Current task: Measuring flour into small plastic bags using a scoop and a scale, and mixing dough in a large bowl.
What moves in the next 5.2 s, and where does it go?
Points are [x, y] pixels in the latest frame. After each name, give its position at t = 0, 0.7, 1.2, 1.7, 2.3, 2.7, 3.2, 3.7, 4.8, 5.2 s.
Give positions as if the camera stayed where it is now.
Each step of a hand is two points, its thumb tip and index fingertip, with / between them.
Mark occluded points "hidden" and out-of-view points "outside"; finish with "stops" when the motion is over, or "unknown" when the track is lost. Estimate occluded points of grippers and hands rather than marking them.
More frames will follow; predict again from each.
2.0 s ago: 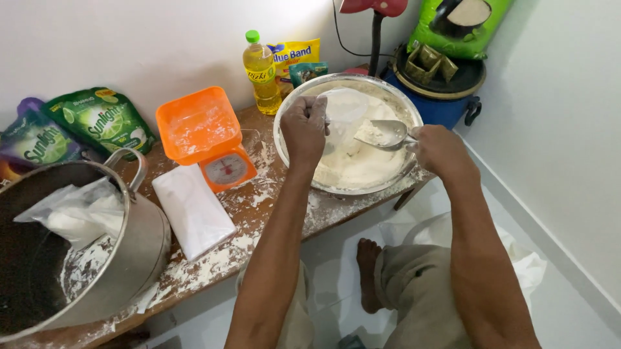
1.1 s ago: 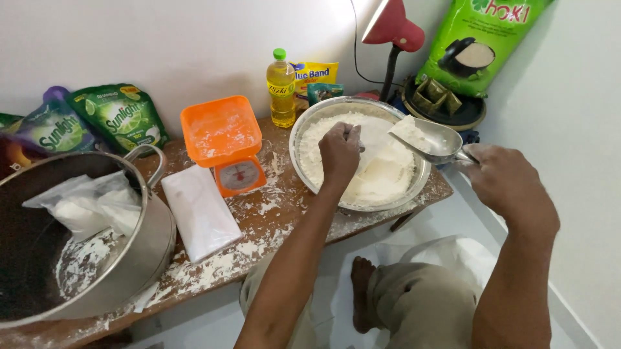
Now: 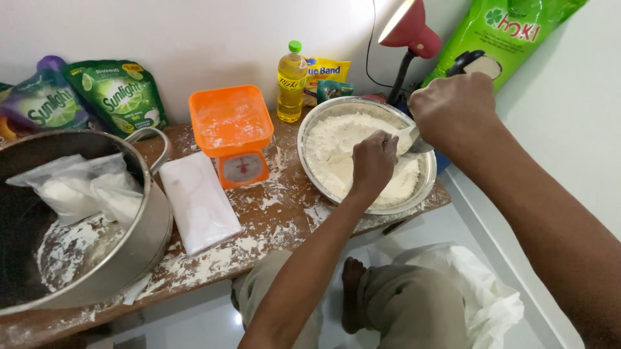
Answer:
metal flour scoop: [415, 140] [463, 144] [390, 175] [395, 177] [392, 182] stops
small clear plastic flour bag: [401, 147] [394, 140] [387, 138] [394, 147] [384, 146] [385, 147] [374, 130] [319, 95] [229, 102] [227, 104]
left hand: [396, 139]/[395, 144] [381, 124]/[382, 135] [376, 121]/[375, 121] [387, 127]/[386, 129] [378, 125]/[376, 127] [387, 118]/[384, 122] [368, 100]/[367, 103] [305, 58]/[308, 66] [205, 78]/[211, 83] [205, 73]/[199, 92]
right hand: [431, 100]/[430, 117] [496, 159]/[489, 149] [414, 176]/[411, 183] [422, 166]/[423, 172] [409, 120]/[406, 137] [413, 128]/[410, 143] [407, 105]/[400, 121] [356, 61]/[349, 79] [243, 70]/[248, 88] [229, 71]/[248, 95]

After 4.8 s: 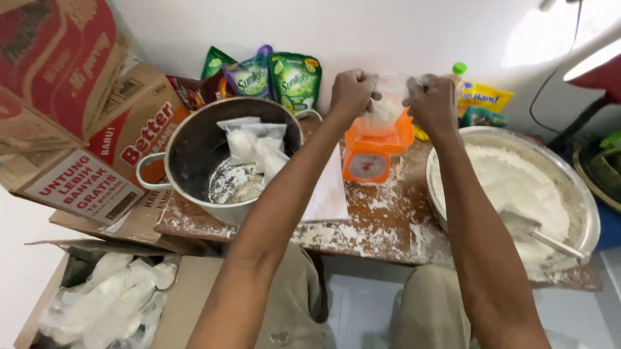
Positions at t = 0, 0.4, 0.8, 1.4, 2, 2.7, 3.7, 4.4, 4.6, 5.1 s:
small clear plastic flour bag: [384, 105] [384, 106] [386, 103] [383, 107] [383, 107] [384, 107] [525, 157] [532, 180] [529, 179] [522, 178]
left hand: [375, 80]/[377, 85] [380, 76]/[370, 91] [379, 65]/[366, 90] [345, 66]/[346, 89] [319, 96]/[324, 103] [376, 80]/[378, 87] [525, 124]/[521, 132] [524, 152]/[523, 162] [520, 151]/[520, 161] [511, 150]/[511, 158]
right hand: [411, 80]/[408, 96] [401, 78]/[407, 102] [424, 64]/[417, 108] [448, 84]/[428, 102] [462, 109]/[447, 124] [406, 84]/[398, 93] [579, 145]/[558, 163] [556, 232]/[551, 239] [549, 233]/[541, 239] [578, 237]/[568, 246]

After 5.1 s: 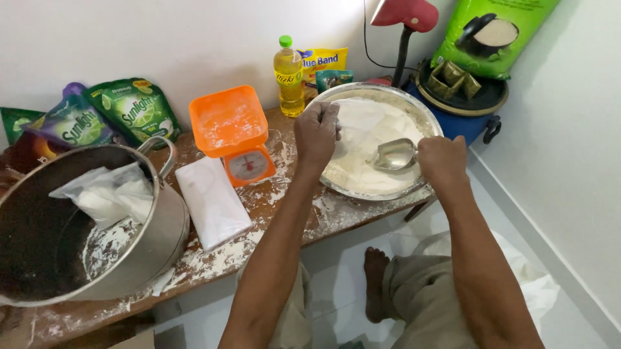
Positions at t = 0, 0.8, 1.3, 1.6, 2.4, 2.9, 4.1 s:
metal flour scoop: [398, 156] [383, 174] [370, 177] [365, 175] [424, 150] [457, 152] [399, 119]
small clear plastic flour bag: [355, 125] [352, 124] [352, 123] [349, 123] [372, 127] [384, 127] [390, 133]
left hand: [335, 104]/[340, 112] [332, 102]/[337, 110] [331, 104]/[336, 109] [327, 101]/[333, 107] [352, 104]/[357, 111] [363, 105]/[368, 120] [381, 119]/[374, 138]
right hand: [428, 152]/[425, 162] [410, 176]/[409, 175] [396, 186]/[395, 185] [391, 186]/[393, 184] [454, 166]/[449, 156] [485, 172]/[488, 184] [414, 107]/[428, 83]

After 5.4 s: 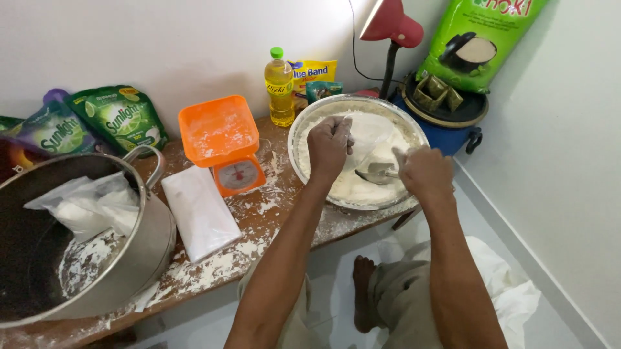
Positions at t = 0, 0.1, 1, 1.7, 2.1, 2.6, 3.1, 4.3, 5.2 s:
small clear plastic flour bag: [368, 141] [370, 142] [368, 145] [294, 113] [218, 92] [206, 117] [206, 115] [208, 102] [366, 135]
left hand: [347, 120]/[352, 125] [350, 121]/[355, 125] [355, 124]/[357, 127] [272, 83]/[274, 95] [177, 58]/[187, 62] [178, 96]/[188, 99] [180, 91]/[187, 104] [181, 63]/[190, 73] [352, 110]/[352, 114]
right hand: [403, 161]/[411, 166] [415, 123]/[401, 152] [390, 128]/[390, 147] [309, 70]/[330, 97] [226, 41]/[225, 49] [214, 80]/[219, 91] [210, 79]/[229, 98] [227, 65]/[216, 70] [398, 118]/[387, 118]

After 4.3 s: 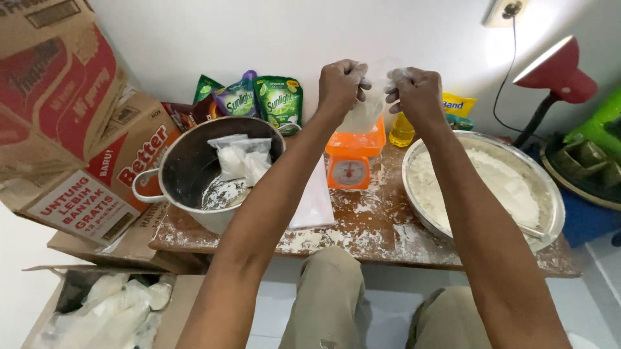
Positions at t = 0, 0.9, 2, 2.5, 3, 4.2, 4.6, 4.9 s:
metal flour scoop: [524, 229] [524, 229] [498, 217] [497, 214] [511, 218] [487, 212] [477, 209] [478, 205]
small clear plastic flour bag: [370, 100] [502, 169] [503, 172] [500, 171] [496, 168] stops
left hand: [364, 66]/[367, 75] [496, 140]/[492, 145] [492, 146]/[490, 152] [488, 146]/[486, 153] [487, 144]/[484, 150] [483, 143]/[479, 150] stops
right hand: [398, 75]/[386, 77] [546, 160]/[531, 158] [513, 218]/[520, 217] [522, 217]/[517, 226] [550, 224]/[544, 236] [513, 231]/[515, 233] [499, 231]/[502, 228] [499, 226]/[501, 225]

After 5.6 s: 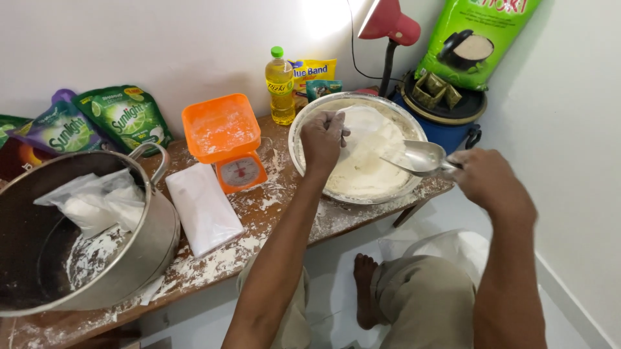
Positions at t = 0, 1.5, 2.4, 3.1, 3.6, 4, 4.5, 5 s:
metal flour scoop: [423, 158] [402, 136] [411, 155] [379, 170] stops
small clear plastic flour bag: [359, 132] [381, 141] [368, 130] [372, 138] [359, 139] [363, 142] [355, 135] [306, 100]
left hand: [341, 113]/[346, 121] [373, 131]/[372, 148] [350, 113]/[356, 123] [355, 117]/[358, 121] [342, 120]/[345, 122] [350, 118]/[351, 120] [338, 113]/[339, 115] [283, 74]/[287, 76]
right hand: [447, 171]/[441, 167] [448, 129]/[443, 145] [447, 158]/[440, 160] [401, 120]/[391, 147] [373, 120]/[374, 135] [385, 122]/[385, 138] [374, 104]/[373, 117] [328, 59]/[331, 75]

